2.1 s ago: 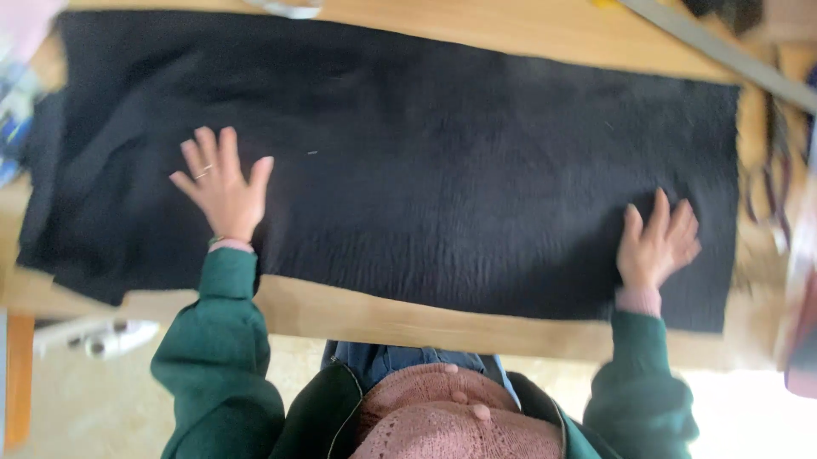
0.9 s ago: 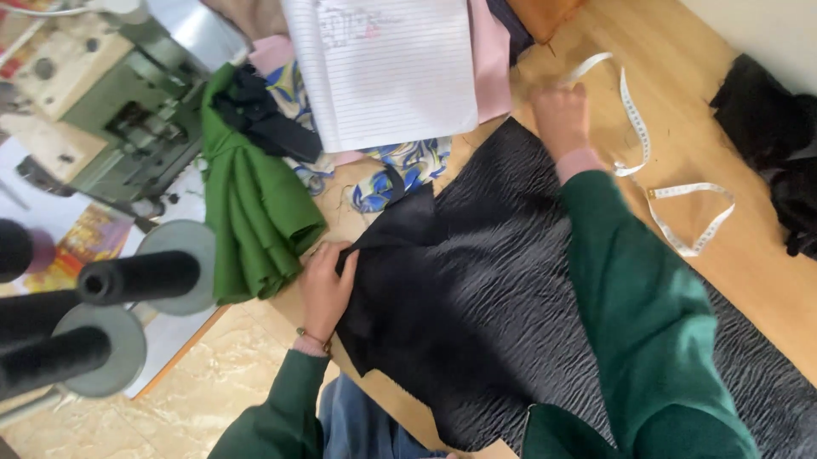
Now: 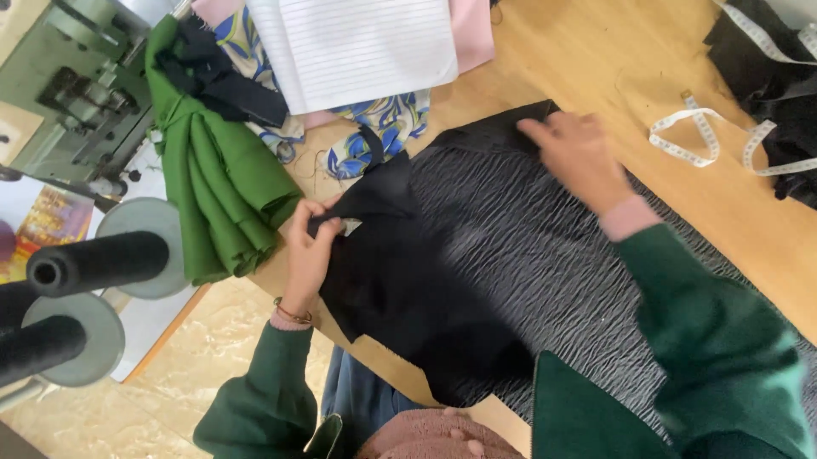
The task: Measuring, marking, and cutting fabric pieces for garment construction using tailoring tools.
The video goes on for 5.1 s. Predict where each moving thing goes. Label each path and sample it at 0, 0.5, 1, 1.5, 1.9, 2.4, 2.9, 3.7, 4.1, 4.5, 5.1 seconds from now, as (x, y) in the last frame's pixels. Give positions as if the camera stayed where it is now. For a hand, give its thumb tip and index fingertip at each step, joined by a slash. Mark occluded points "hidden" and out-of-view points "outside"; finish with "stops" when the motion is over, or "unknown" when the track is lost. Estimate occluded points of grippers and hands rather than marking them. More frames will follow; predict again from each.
large black crinkled fabric: (574, 293) (567, 286) (648, 325) (658, 331) (646, 305) (651, 326) (625, 318) (650, 330) (634, 332) (630, 321) (632, 314)
narrow black fabric strip: (373, 147) (373, 147) (373, 147) (373, 147) (373, 147) (373, 147) (373, 147) (373, 147) (373, 147) (373, 147) (321, 152)
left hand: (336, 220)/(320, 226) (302, 283)/(285, 289) (342, 275)/(331, 251) (339, 278)/(332, 277) (460, 284)/(454, 273) (371, 317)/(359, 310) (304, 347)/(288, 370) outside (303, 396)/(294, 405) (409, 289)/(404, 285) (276, 131)/(270, 129)
right hand: (561, 135)/(531, 120) (519, 113)/(536, 77) (579, 245)/(554, 229) (554, 283)/(563, 259) (464, 286)/(474, 267) (515, 275)/(529, 247) (360, 355)/(347, 316) (583, 298)/(573, 290) (404, 364)/(380, 343) (417, 347)/(408, 331) (418, 375)/(418, 362)

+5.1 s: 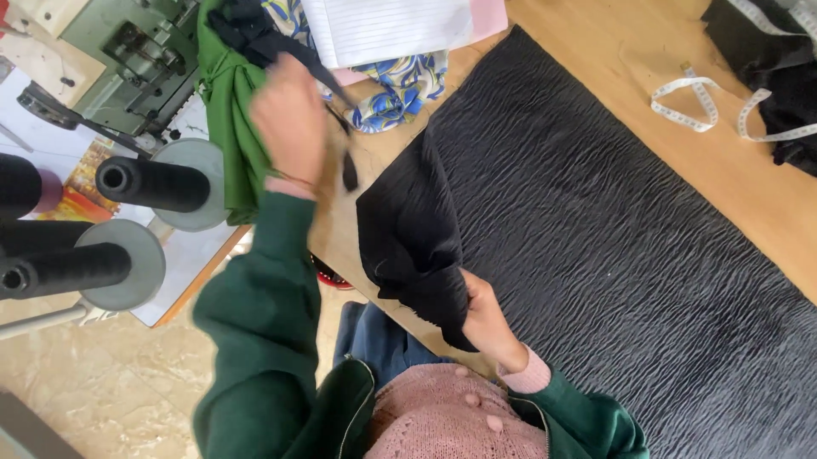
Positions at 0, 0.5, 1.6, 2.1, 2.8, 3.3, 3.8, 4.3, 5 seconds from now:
large black crinkled fabric: (632, 280) (635, 286) (633, 268) (627, 285) (608, 294) stops
narrow black fabric strip: (340, 115) (284, 95) (284, 95) (284, 95) (284, 95) hidden hidden hidden hidden
left hand: (303, 81)/(298, 80) (279, 227)/(302, 216) (275, 290)/(287, 279) (335, 247)/(309, 231) (499, 284)/(493, 244) outside/(737, 449) outside outside outside
right hand: (427, 301)/(426, 289) (324, 303)/(298, 292) (295, 372)/(272, 361) (504, 364)/(498, 338) (594, 447)/(601, 422) outside outside outside outside

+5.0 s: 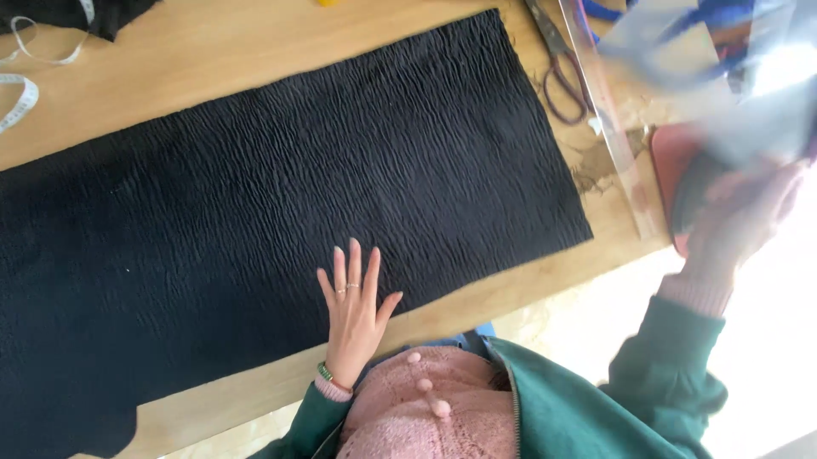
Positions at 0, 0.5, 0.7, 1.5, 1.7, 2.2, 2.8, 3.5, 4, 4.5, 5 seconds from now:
translucent triangular set square: (709, 83) (503, 292) (478, 225) (491, 204) (500, 203) (511, 198) (520, 193) (520, 195) (514, 196) (514, 198) (511, 203)
clear ruler with red markings: (606, 115) (606, 115) (606, 115) (607, 5) (616, 7) (665, 99) (665, 99) (665, 99) (665, 99) (665, 99) (601, 55)
small white tailor's chalk: (595, 125) (595, 125) (595, 125) (595, 125) (595, 125) (596, 123) (616, 148) (586, 236) (574, 236) (575, 226) (611, 76)
left hand: (400, 295)/(376, 251) (451, 324)/(451, 306) (433, 275)/(437, 276) (459, 235)/(453, 231) (467, 232)/(461, 227) (478, 223)/(458, 206) (486, 222)/(463, 202) (457, 249)/(446, 231) (459, 254)/(450, 238) stops
right hand: (794, 164)/(761, 174) (567, 204)/(557, 213) (585, 164)/(571, 162) (619, 72)/(627, 52) (626, 59)/(640, 44) (593, 131)/(596, 116) (606, 150)/(612, 140) (593, 227)/(592, 228) (583, 226)/(581, 228) (585, 216)/(587, 217) (613, 74)/(626, 72)

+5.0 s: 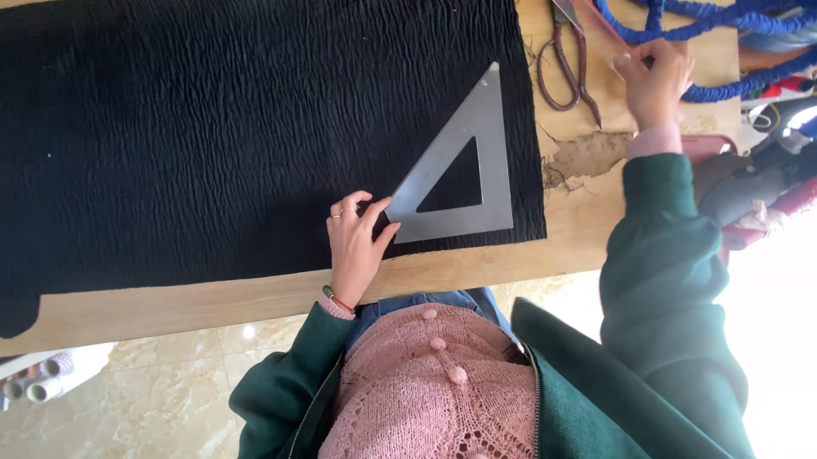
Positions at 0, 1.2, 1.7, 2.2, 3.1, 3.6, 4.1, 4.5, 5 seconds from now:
clear ruler with red markings: (603, 32) (495, 158) (482, 134) (487, 142) (495, 142) (487, 141) (517, 141) (612, 119) (604, 140)
small white tailor's chalk: (615, 64) (498, 310) (489, 286) (492, 290) (494, 287) (492, 290) (519, 296) (587, 179) (575, 183)
left hand: (395, 223)/(387, 202) (465, 214)/(473, 172) (477, 193)/(479, 152) (480, 187)/(479, 152) (493, 197)/(480, 150) (486, 198)/(480, 154) (468, 176)/(469, 153) (409, 214)/(408, 196) (397, 215)/(401, 193)
right hand: (619, 63)/(632, 64) (502, 306)/(505, 313) (494, 283)/(498, 291) (497, 284)/(502, 291) (497, 285)/(498, 295) (493, 285)/(497, 291) (526, 284)/(526, 289) (595, 177)/(598, 184) (588, 182)/(593, 188)

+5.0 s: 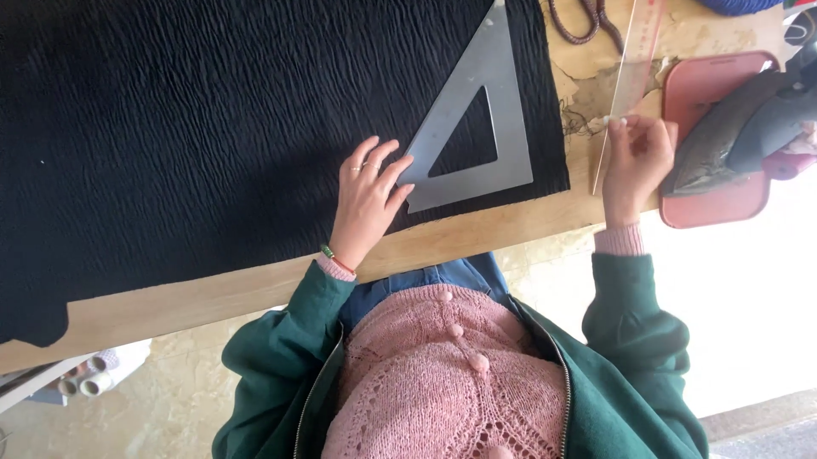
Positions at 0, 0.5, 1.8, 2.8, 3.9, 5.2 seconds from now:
clear ruler with red markings: (634, 70) (629, 89) stops
small white tailor's chalk: (600, 124) (437, 221) (565, 197) (567, 198) (529, 62) (519, 232)
left hand: (409, 183)/(410, 159) (437, 186)/(453, 192) (450, 193)/(472, 157) (441, 205)/(432, 140) (513, 147)/(505, 82) (421, 165)/(409, 146)
right hand: (614, 121)/(621, 127) (451, 232)/(442, 224) (566, 201)/(572, 197) (569, 194)/(574, 196) (537, 57)/(537, 55) (521, 235)/(526, 230)

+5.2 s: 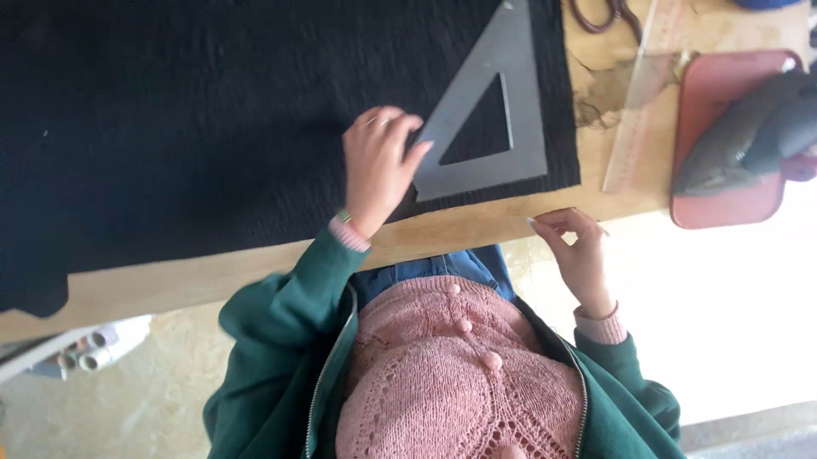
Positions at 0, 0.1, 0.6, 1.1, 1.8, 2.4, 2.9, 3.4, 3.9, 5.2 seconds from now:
translucent triangular set square: (494, 121) (490, 121) (496, 116) (484, 106) outside outside stops
clear ruler with red markings: (646, 83) (646, 83) (669, 28) outside outside (487, 54) (481, 41) (482, 38) (491, 71) outside
small white tailor's chalk: (530, 221) (522, 215) (637, 61) (689, 28) (632, 222) (508, 220) (504, 212) (505, 210) (515, 248) (312, 253)
left hand: (434, 145)/(423, 124) (407, 167)/(397, 152) (464, 143)/(425, 122) (458, 103)/(436, 95) outside (458, 11)/outside (482, 31)/outside (482, 31)/outside (487, 53)/outside (137, 225)/(168, 221)
right hand: (532, 224)/(537, 218) (525, 217)/(528, 211) (649, 64)/(648, 64) (694, 37)/(691, 41) (638, 222)/(637, 226) (515, 224)/(514, 232) (511, 213)/(511, 216) (511, 212)/(511, 215) (519, 248)/(519, 254) (314, 249)/(318, 249)

